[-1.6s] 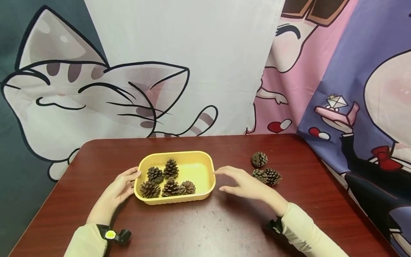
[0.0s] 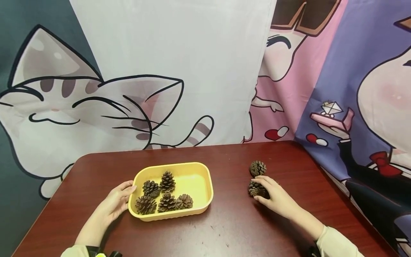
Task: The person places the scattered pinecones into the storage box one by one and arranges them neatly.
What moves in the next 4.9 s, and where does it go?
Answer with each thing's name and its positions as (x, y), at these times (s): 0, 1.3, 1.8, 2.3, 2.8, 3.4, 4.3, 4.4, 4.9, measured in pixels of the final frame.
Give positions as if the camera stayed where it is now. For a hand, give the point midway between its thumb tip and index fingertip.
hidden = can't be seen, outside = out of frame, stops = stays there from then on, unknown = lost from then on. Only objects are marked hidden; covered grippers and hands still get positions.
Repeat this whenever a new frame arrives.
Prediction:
brown pinecone: (257, 188) (254, 187) (232, 184) (209, 182) (202, 190) (198, 198) stops
right hand: (254, 190) (252, 189) (230, 186) (208, 186) (198, 194) (195, 202) (220, 183) (226, 182) (254, 181)

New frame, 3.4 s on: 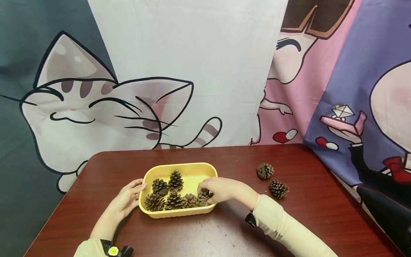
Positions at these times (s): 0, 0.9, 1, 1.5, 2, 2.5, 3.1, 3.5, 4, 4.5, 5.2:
brown pinecone: (278, 189) (278, 189) (278, 189) (278, 189) (277, 189) (278, 187) (279, 187) (279, 187) (280, 188) (275, 188) (241, 174)
right hand: (202, 201) (226, 183) (233, 182) (260, 182) (277, 186) (277, 187) (277, 187) (277, 187) (278, 188) (272, 189) (239, 176)

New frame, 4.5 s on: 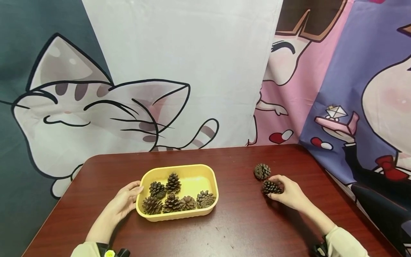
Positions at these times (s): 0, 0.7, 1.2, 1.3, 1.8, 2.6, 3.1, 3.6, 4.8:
brown pinecone: (272, 188) (239, 175) (208, 170) (206, 170) (197, 174) (188, 181) stops
right hand: (269, 189) (237, 177) (206, 170) (204, 170) (193, 175) (185, 182) (183, 182) (182, 182) (208, 176)

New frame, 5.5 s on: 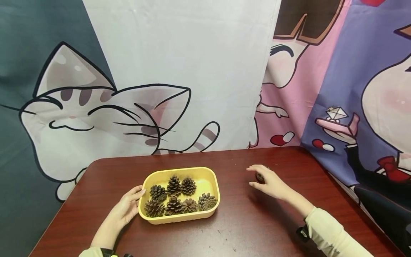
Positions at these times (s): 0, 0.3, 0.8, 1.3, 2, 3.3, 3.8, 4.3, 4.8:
brown pinecone: (262, 175) (264, 174) (263, 174) (266, 173) (264, 175) (229, 166) (211, 172) (204, 178) (204, 184)
right hand: (249, 177) (263, 172) (268, 171) (265, 172) (262, 173) (227, 167) (209, 173) (200, 180) (200, 185)

